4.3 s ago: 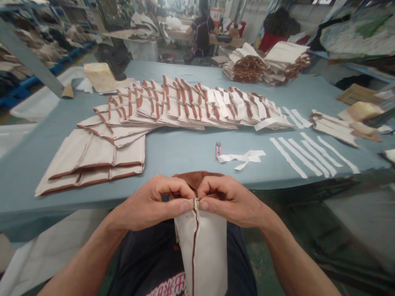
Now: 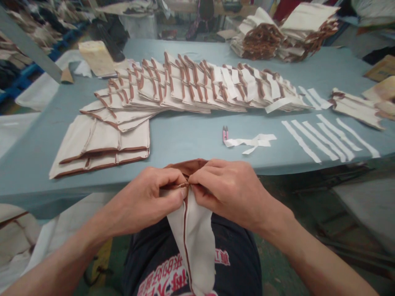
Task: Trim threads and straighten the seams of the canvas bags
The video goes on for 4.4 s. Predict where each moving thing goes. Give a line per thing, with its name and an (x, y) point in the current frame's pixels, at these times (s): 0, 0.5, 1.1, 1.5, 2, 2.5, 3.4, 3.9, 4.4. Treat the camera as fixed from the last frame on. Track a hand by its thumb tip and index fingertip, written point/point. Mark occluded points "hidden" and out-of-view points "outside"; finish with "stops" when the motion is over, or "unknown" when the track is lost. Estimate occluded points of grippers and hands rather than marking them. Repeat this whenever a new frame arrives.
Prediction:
cream canvas bag with brown lining: (193, 228) (190, 228) (191, 228) (195, 225) (197, 223) (193, 227) (195, 226) (199, 234) (199, 223)
left hand: (179, 193)/(176, 204) (176, 191)/(176, 198) (175, 190)/(181, 196) (176, 194)/(191, 197) (175, 199)/(202, 193) (181, 198)/(187, 203) (183, 194)/(170, 212) (178, 190)/(176, 217) (197, 193)/(176, 210)
right hand: (196, 181)/(194, 188) (193, 186)/(188, 191) (189, 194)/(190, 197) (192, 197)/(193, 201) (192, 197)/(195, 198) (198, 201)/(197, 210) (183, 210)/(204, 218) (190, 214)/(198, 220) (201, 196)/(206, 212)

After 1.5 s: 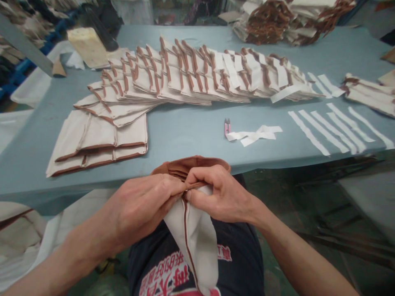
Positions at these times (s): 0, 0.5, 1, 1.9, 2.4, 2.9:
cream canvas bag with brown lining: (194, 226) (196, 224) (192, 230) (193, 231) (198, 238) (199, 225)
left hand: (173, 194)/(189, 197) (173, 198)/(202, 192) (178, 199)/(185, 203) (178, 196)/(166, 213) (173, 192)/(174, 218) (196, 192)/(173, 211)
right hand: (191, 196)/(192, 200) (191, 196)/(194, 197) (197, 201)/(196, 211) (180, 213)/(203, 220) (188, 215)/(197, 221) (200, 196)/(206, 212)

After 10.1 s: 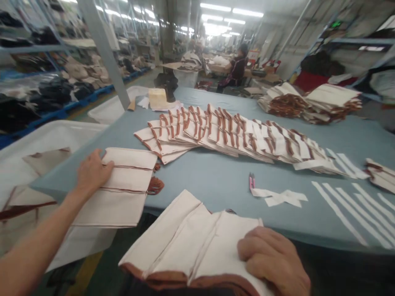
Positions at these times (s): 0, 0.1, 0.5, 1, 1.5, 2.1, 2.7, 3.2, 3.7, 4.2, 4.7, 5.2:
cream canvas bag with brown lining: (197, 247) (202, 249) (266, 272) (261, 259) (234, 254) (236, 264) (233, 269) (207, 271) (239, 268) (252, 263) (247, 259) (225, 252)
small stack of flat canvas bags: (117, 186) (122, 184) (124, 182) stops
left hand: (121, 158)/(115, 158) (125, 160)/(120, 158) (235, 271)/(237, 264) (237, 251)/(249, 248) (225, 241)/(231, 254) (229, 256)/(231, 272) (231, 272)/(233, 277) (205, 258)/(209, 269) (227, 248)/(231, 263) (250, 253)/(251, 262) (249, 249)/(253, 261) (227, 242)/(229, 255)
right hand: (243, 277)/(257, 284) (245, 279)/(258, 286) (303, 266)/(309, 283) (289, 267)/(288, 279) (232, 250)/(241, 255) (233, 250)/(239, 263) unknown

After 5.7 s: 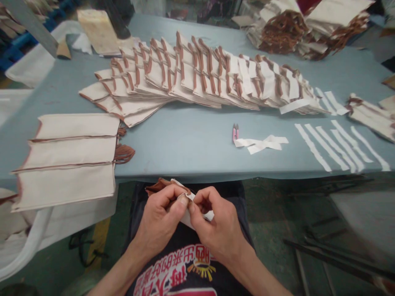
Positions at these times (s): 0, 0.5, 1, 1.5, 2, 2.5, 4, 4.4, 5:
cream canvas bag with brown lining: (186, 206) (185, 203) (191, 202) (205, 215) (200, 224) (203, 223) (201, 223) (198, 220) (195, 222)
left hand: (186, 196)/(189, 207) (187, 195)/(183, 207) (190, 185)/(190, 202) (188, 207)/(185, 219) (183, 209)/(178, 223) (196, 206)/(184, 224) (184, 217)/(184, 230) (188, 219)/(188, 235) (186, 225)/(179, 239)
right hand: (192, 202)/(195, 207) (187, 204)/(191, 211) (194, 209)/(200, 217) (204, 204)/(197, 202) (190, 207)/(186, 206) (197, 195)/(205, 211) (204, 215)/(208, 217) (208, 210)/(204, 216) (201, 215)/(203, 224)

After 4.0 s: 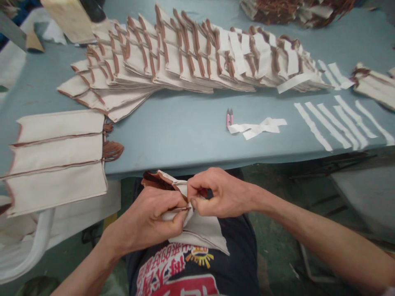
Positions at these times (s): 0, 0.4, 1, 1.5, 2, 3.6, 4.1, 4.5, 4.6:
cream canvas bag with brown lining: (191, 215) (187, 213) (184, 215) (185, 218) (186, 223) (164, 192) (181, 184) (197, 177) (204, 174)
left hand: (175, 211)/(174, 223) (178, 213)/(177, 229) (176, 218)/(168, 233) (181, 220)/(176, 237) (176, 218)/(170, 231) unknown
right hand: (195, 207)/(199, 209) (196, 202)/(193, 209) (189, 208)/(193, 217) (195, 217)/(193, 220) (192, 216)/(191, 221) (161, 219)/(170, 206) (229, 157)/(229, 160) (237, 130)/(231, 126) (235, 134)/(229, 133)

